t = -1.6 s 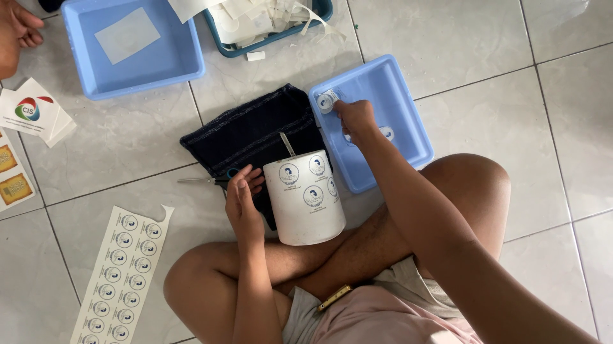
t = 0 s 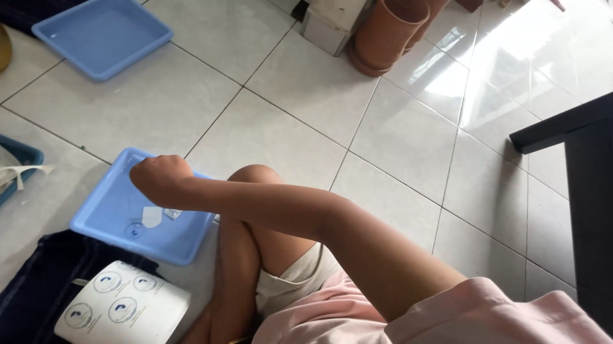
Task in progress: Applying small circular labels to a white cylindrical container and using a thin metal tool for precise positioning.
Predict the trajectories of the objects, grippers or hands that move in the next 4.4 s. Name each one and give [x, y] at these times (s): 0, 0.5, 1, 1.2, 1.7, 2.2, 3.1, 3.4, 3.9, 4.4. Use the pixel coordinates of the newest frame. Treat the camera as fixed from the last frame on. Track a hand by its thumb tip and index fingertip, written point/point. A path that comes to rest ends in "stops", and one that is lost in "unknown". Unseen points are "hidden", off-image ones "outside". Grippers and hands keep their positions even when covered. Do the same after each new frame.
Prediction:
round logo decal on paper backing: hidden hidden [127, 173] [137, 181] [118, 179] [132, 196] [147, 193] [148, 185] [145, 188] [150, 199]
right hand: [172, 184]/[159, 191] [175, 167]/[153, 179] [138, 170]/[144, 166] [146, 180]/[155, 168] [134, 163]/[138, 166] [144, 166]/[157, 183] [156, 181]/[166, 194] [160, 176]/[169, 186] [156, 178]/[167, 189] [159, 192]/[171, 204]

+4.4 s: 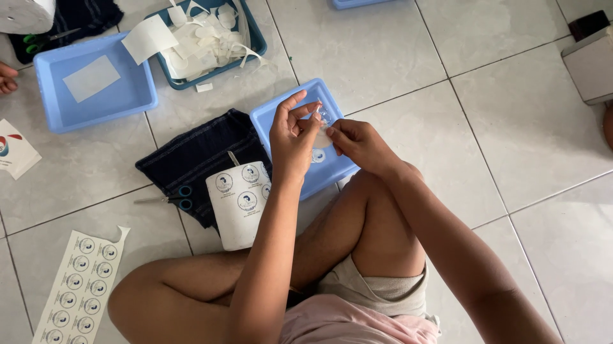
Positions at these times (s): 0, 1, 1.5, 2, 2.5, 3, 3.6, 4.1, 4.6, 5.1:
round logo decal on paper backing: [323, 131] [325, 122] [320, 126] [317, 126] [320, 123] [320, 123] [320, 123] [334, 109] [328, 116] [334, 124]
round logo decal on paper backing: hidden hidden hidden hidden hidden hidden hidden [318, 124] [299, 152] [291, 156]
left hand: [317, 115]/[305, 93] [318, 132]/[302, 105] [319, 126]/[299, 113] [318, 127]/[286, 111] [308, 133]/[281, 111] [309, 131]/[285, 111] [313, 131]/[290, 112] [313, 133]/[288, 114] [291, 166]/[279, 145] [284, 146]/[276, 142]
right hand: [331, 130]/[331, 146] [337, 119]/[334, 134] [334, 121]/[332, 138] [331, 127]/[329, 139] [331, 124]/[332, 137] [336, 125]/[329, 135] [335, 120]/[329, 133] [346, 113]/[339, 122] [344, 120]/[340, 120] [344, 130]/[342, 142]

